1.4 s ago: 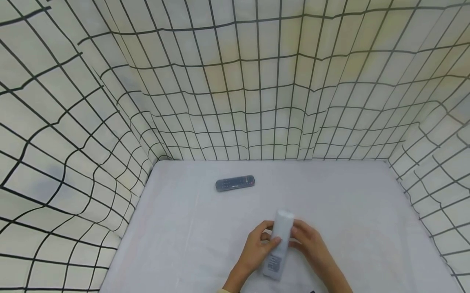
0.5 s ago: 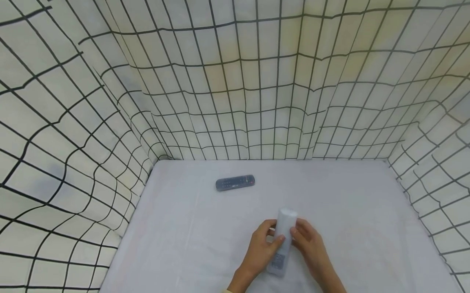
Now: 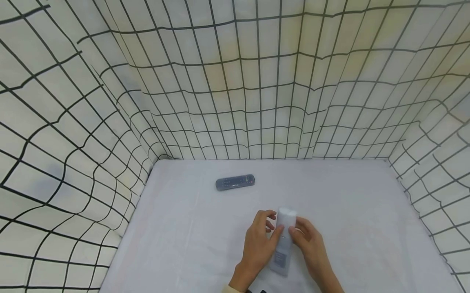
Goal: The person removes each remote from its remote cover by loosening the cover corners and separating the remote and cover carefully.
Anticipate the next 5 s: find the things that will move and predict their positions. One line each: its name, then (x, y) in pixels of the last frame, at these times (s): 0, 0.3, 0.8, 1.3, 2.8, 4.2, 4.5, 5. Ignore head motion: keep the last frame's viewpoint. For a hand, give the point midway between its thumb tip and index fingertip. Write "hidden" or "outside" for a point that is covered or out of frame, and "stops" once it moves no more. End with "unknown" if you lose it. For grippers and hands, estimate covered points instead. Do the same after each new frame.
white remote control: (283, 241) (284, 242) (284, 242) (284, 241) (284, 247) (284, 243) (282, 236) (279, 226)
clear remote cover: (283, 243) (284, 244) (284, 244) (284, 244) (284, 250) (284, 245) (282, 239) (279, 229)
left hand: (270, 218) (270, 217) (270, 216) (271, 217) (264, 213) (266, 216) (264, 211) (263, 208)

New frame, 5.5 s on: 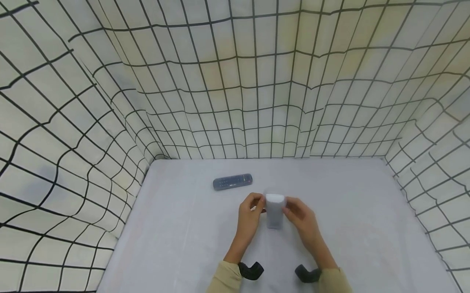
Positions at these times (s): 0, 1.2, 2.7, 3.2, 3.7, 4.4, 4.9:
white remote control: (275, 211) (273, 201) stops
right hand: (273, 204) (273, 192) (272, 200) (272, 202) (271, 204) stops

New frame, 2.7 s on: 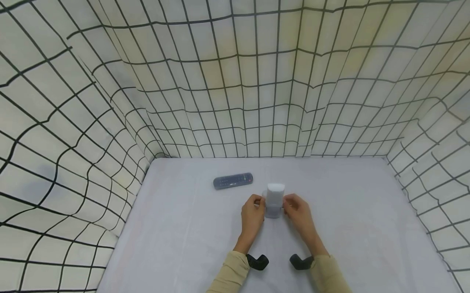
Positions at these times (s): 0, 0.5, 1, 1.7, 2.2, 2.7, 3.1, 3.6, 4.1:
left hand: (256, 199) (256, 201) (255, 202) (254, 204) stops
right hand: (273, 199) (272, 202) (272, 203) (273, 205) (273, 206) stops

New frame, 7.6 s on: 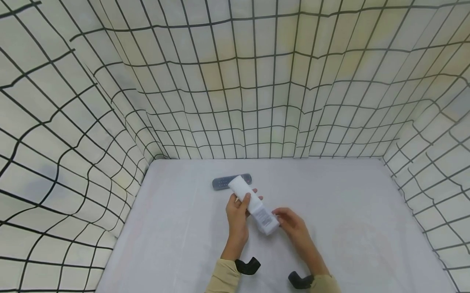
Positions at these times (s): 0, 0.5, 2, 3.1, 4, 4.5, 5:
white remote control: (253, 204) (251, 206) (251, 208) (249, 207) (253, 207) (263, 209) (264, 214)
clear remote cover: (266, 221) (264, 222) (266, 222) (267, 215) (272, 213) (281, 213) (284, 214)
left hand: (239, 190) (238, 190) (233, 192) (227, 194) (231, 196) (236, 199) (240, 207)
right hand: (267, 215) (265, 217) (271, 223) (273, 214) (262, 220) (273, 218) (277, 219)

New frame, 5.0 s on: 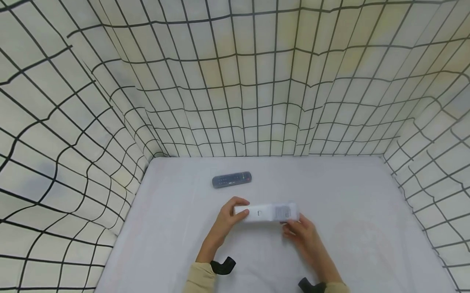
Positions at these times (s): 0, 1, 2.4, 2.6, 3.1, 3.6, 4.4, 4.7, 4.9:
left hand: (240, 206) (258, 214) (255, 211) (255, 210) unknown
right hand: (277, 217) (275, 217) (279, 219) (281, 219) (285, 218) (284, 218) (283, 215) (282, 205) (280, 203)

